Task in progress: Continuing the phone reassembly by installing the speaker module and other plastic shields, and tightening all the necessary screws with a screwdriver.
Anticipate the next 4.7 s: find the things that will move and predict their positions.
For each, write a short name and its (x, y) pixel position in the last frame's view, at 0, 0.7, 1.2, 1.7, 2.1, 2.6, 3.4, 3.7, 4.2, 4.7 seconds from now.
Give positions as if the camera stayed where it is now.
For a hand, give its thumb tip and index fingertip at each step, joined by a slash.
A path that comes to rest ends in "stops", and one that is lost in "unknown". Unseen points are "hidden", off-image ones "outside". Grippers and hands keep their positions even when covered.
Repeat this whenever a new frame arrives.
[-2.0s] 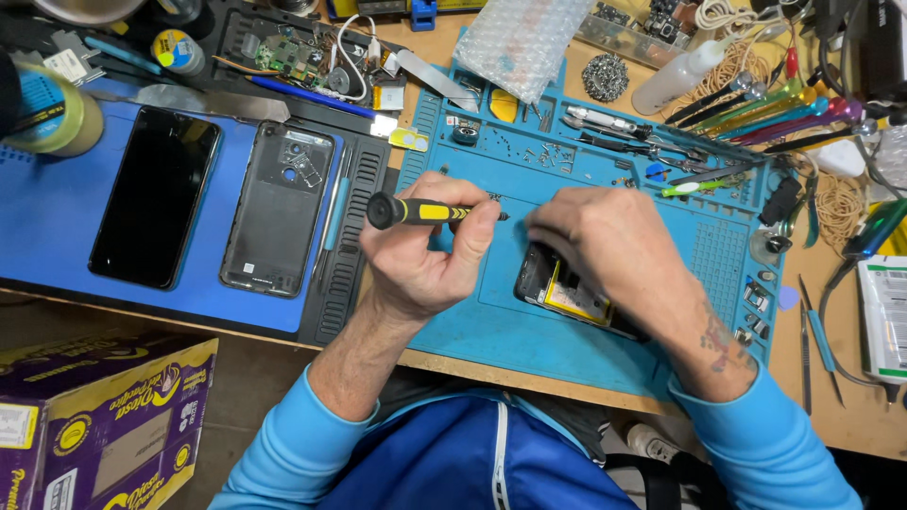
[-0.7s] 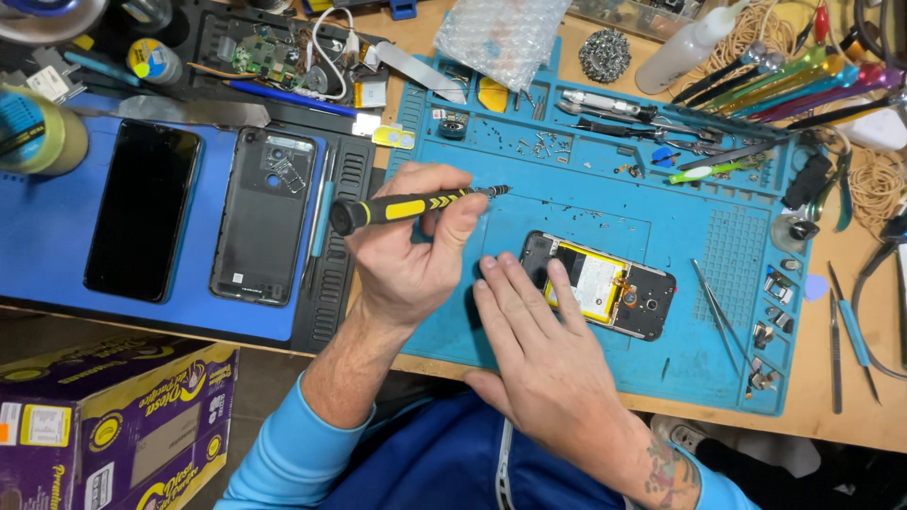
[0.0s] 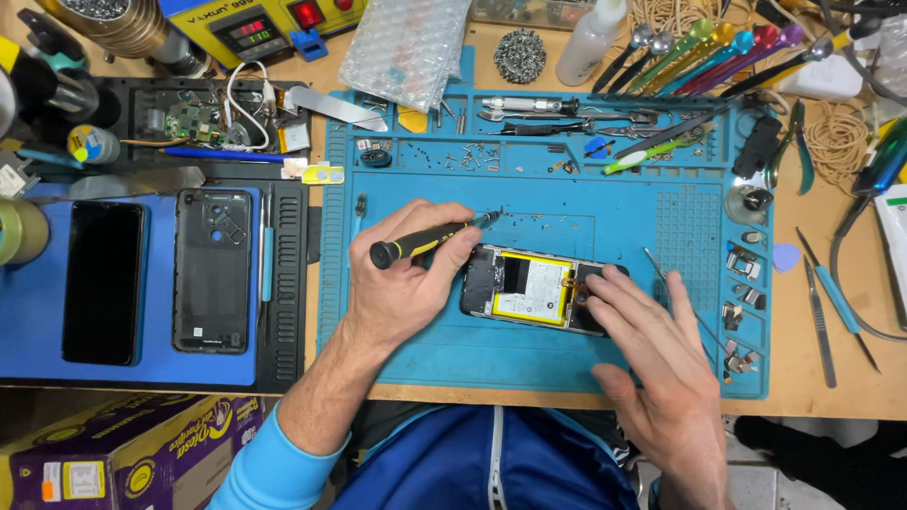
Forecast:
black and yellow screwdriver: (429, 239) (470, 249) (480, 243) (406, 226) (533, 248) (526, 246) (501, 213) (431, 225) (321, 247) (274, 274)
clump of tiny screws and metal bits: (496, 215) (544, 225) (554, 207) (497, 211) (618, 233) (602, 248) (582, 185) (556, 214) hidden hidden
left hand: (474, 229)/(468, 218) (506, 247)/(505, 230) (512, 245)/(515, 218) (439, 218)/(448, 211) (568, 251)/(575, 237) (558, 249)/(565, 243) (532, 210)/(541, 193) (465, 223)/(477, 209) (353, 233)/(360, 213) (293, 253)/(308, 234)
right hand: (600, 374)/(589, 301) (613, 342)/(612, 291) (613, 322)/(615, 276) (642, 321)/(648, 279) (680, 313)/(683, 277) (675, 290)/(679, 257) (667, 279)/(667, 247) (550, 266)/(565, 168) (504, 151)/(499, 162) (523, 41)/(531, 49)

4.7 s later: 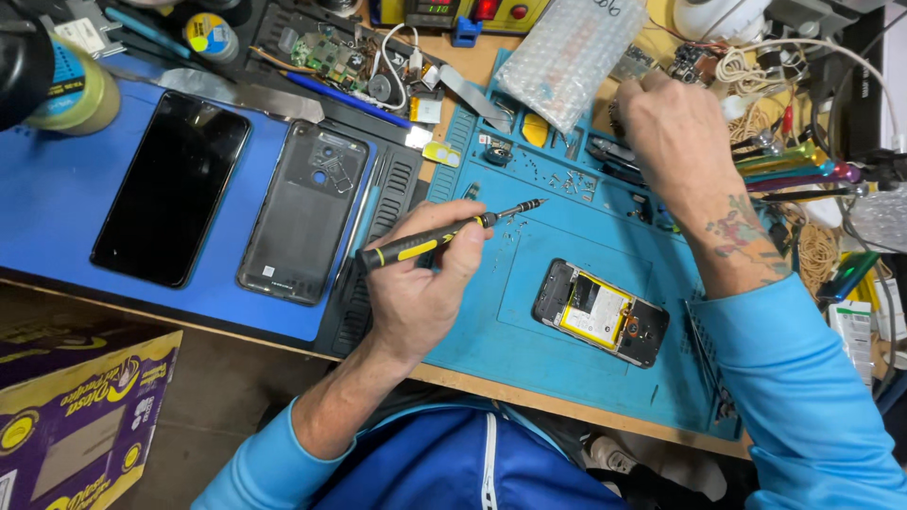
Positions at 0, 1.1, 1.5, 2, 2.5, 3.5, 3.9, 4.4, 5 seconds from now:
black and yellow screwdriver: (437, 241) (496, 290) (473, 296) (495, 317) (501, 326) (530, 341) (618, 344) hidden hidden
left hand: (473, 227)/(480, 213) (530, 274)/(525, 262) (514, 291)/(510, 279) (521, 316)/(515, 316) (532, 327)/(518, 324) (577, 322)/(551, 322) (643, 330)/(619, 320) (615, 305)/(634, 317) (617, 325)/(613, 299)
right hand: (644, 107)/(650, 117) (593, 276)/(592, 259) (625, 331)/(623, 320) (571, 344)/(565, 345) (572, 345)/(575, 346) (578, 362)/(592, 356) (724, 424)/(689, 368) (637, 340)/(623, 310) (623, 298)/(604, 306)

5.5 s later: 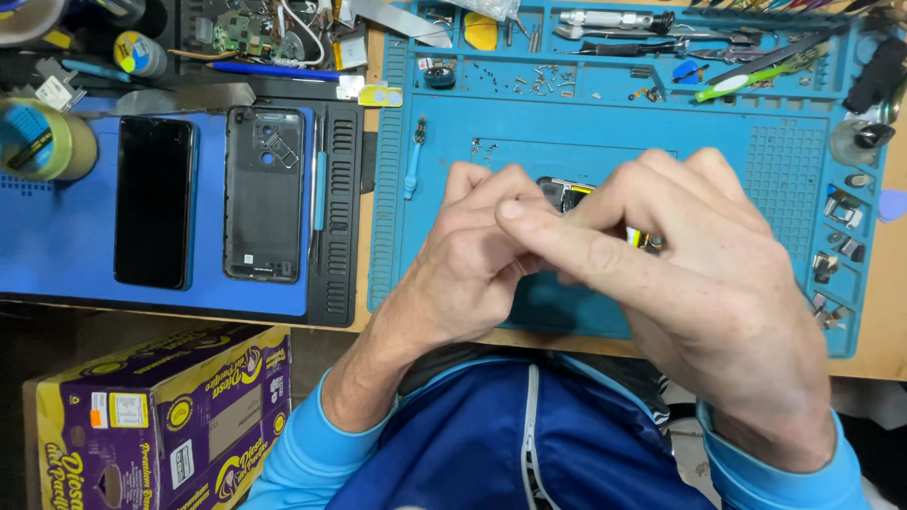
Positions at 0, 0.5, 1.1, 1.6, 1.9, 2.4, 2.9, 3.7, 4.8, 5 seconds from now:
black and yellow screwdriver: hidden (339, 251) (348, 242) (378, 246) (380, 261) (388, 289) (477, 309) hidden hidden hidden
left hand: (553, 238)/(559, 247) (379, 248)/(371, 237) (368, 239)/(369, 238) (396, 241)/(396, 235) (396, 263)/(395, 254) (411, 297)/(406, 286) (520, 289)/(509, 288) (538, 234)/(554, 226) (522, 255)/(507, 261) (529, 253)/(520, 241)
right hand: (586, 226)/(515, 203) (643, 277)/(672, 190) (520, 306)/(521, 255) (511, 298)/(516, 295) (515, 305)/(520, 297) (528, 305)/(535, 278) (571, 299)/(582, 278) (553, 235)/(616, 274) (567, 262)/(527, 247) (544, 291)/(520, 221)

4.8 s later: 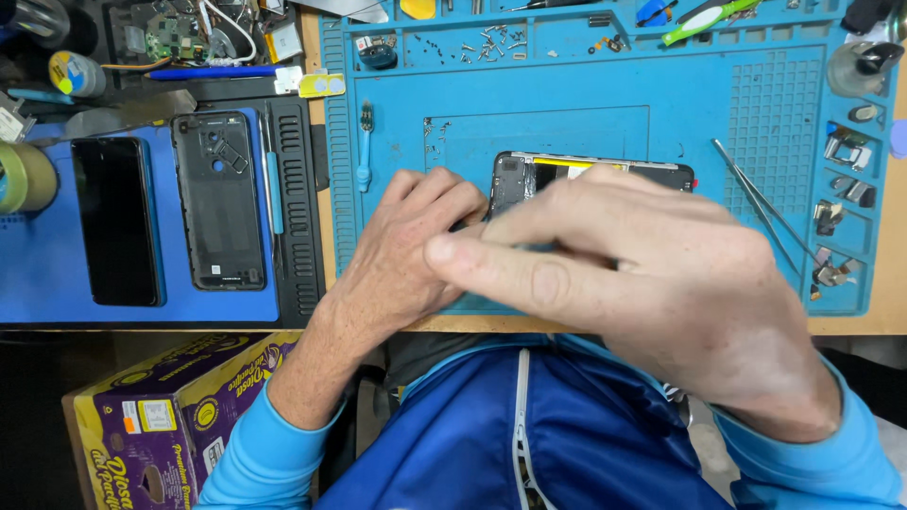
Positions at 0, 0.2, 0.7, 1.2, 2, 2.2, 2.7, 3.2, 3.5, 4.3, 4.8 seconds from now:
black and yellow screwdriver: hidden hidden hidden hidden hidden hidden hidden (415, 378) (295, 292) (386, 247) (370, 258)
left hand: (487, 238)/(474, 245) (494, 235)/(486, 223) (487, 232)/(472, 240) (493, 228)/(466, 235) (502, 245)/(480, 241) (500, 241)/(475, 245) (500, 238)/(479, 244) (468, 315)/(454, 284) (330, 263)/(334, 252) (414, 194)/(413, 190) (404, 214)/(403, 202)
right hand: (497, 250)/(439, 241) (480, 283)/(438, 210) (479, 248)/(444, 230) (489, 259)/(413, 200) (493, 192)/(454, 179) (523, 216)/(457, 173) (513, 206)/(452, 182) (521, 363)/(533, 236) (550, 267)/(540, 241) (552, 252)/(538, 240) (555, 252)/(540, 234)

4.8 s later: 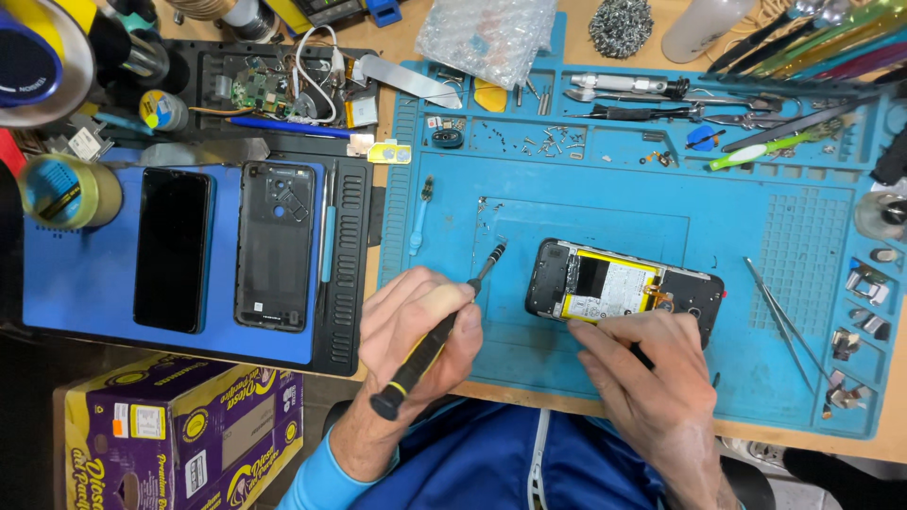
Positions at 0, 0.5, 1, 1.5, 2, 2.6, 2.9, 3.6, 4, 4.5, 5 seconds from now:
black and yellow screwdriver: (432, 344) (384, 281) (375, 282) (369, 291) (391, 285) (393, 293) (393, 301) (387, 309) (379, 327) (511, 285) (577, 296)
left hand: (471, 310)/(467, 293) (388, 272)/(411, 279) (381, 271)/(407, 281) (378, 281)/(405, 284) (390, 279)/(420, 281) (396, 290)/(425, 290) (396, 297)/(428, 294) (399, 308)/(427, 303) (408, 331)/(429, 318) (554, 273)/(541, 259) (609, 264)/(596, 259)
right hand: (590, 343)/(578, 325) (520, 306)/(527, 301) (591, 190)/(595, 200) (688, 17)/outside (516, 344)/(519, 295) (549, 320)/(549, 338) (554, 320)/(554, 335) (553, 326)/(556, 341) (554, 328)/(569, 312) (574, 306)/(566, 276) (603, 301)/(593, 294)

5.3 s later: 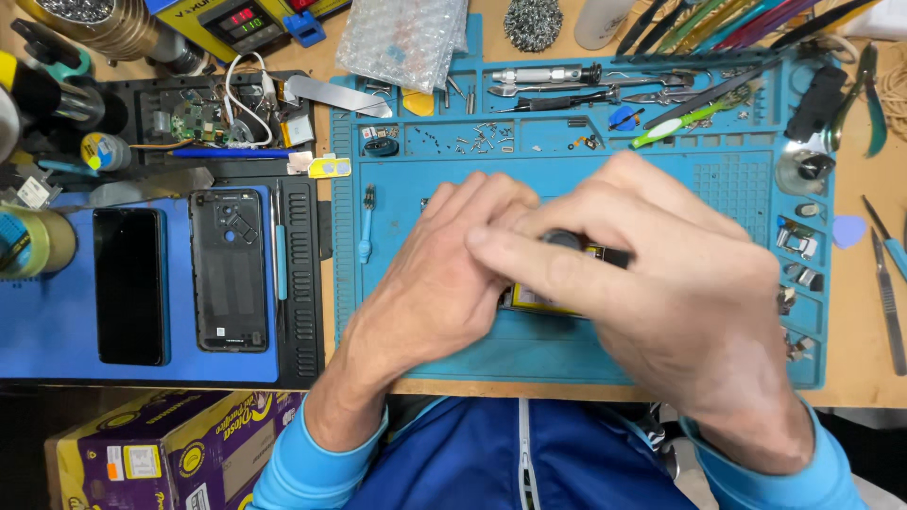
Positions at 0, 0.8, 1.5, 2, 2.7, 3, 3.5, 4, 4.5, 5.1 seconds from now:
black and yellow screwdriver: (494, 270) (483, 247) (482, 249) (368, 281) (171, 338) (264, 333) (293, 323) (309, 312) (318, 296) (286, 290)
left hand: (525, 247)/(538, 245) (542, 266)/(522, 185) (545, 258)/(519, 195) (544, 250)/(535, 230) (235, 330)/(263, 296) (299, 309)/(316, 288) (317, 297)/(331, 278) (333, 286)/(344, 266) (345, 271)/(356, 255) (312, 284)/(329, 282)
right hand: (498, 246)/(509, 249) (503, 205)/(466, 166) (490, 209)/(467, 175) (548, 197)/(477, 183) (536, 309)/(530, 256) (459, 304)/(447, 259) (443, 303)/(420, 226) (450, 285)/(416, 224) (449, 281)/(416, 222) (434, 307)/(438, 305)

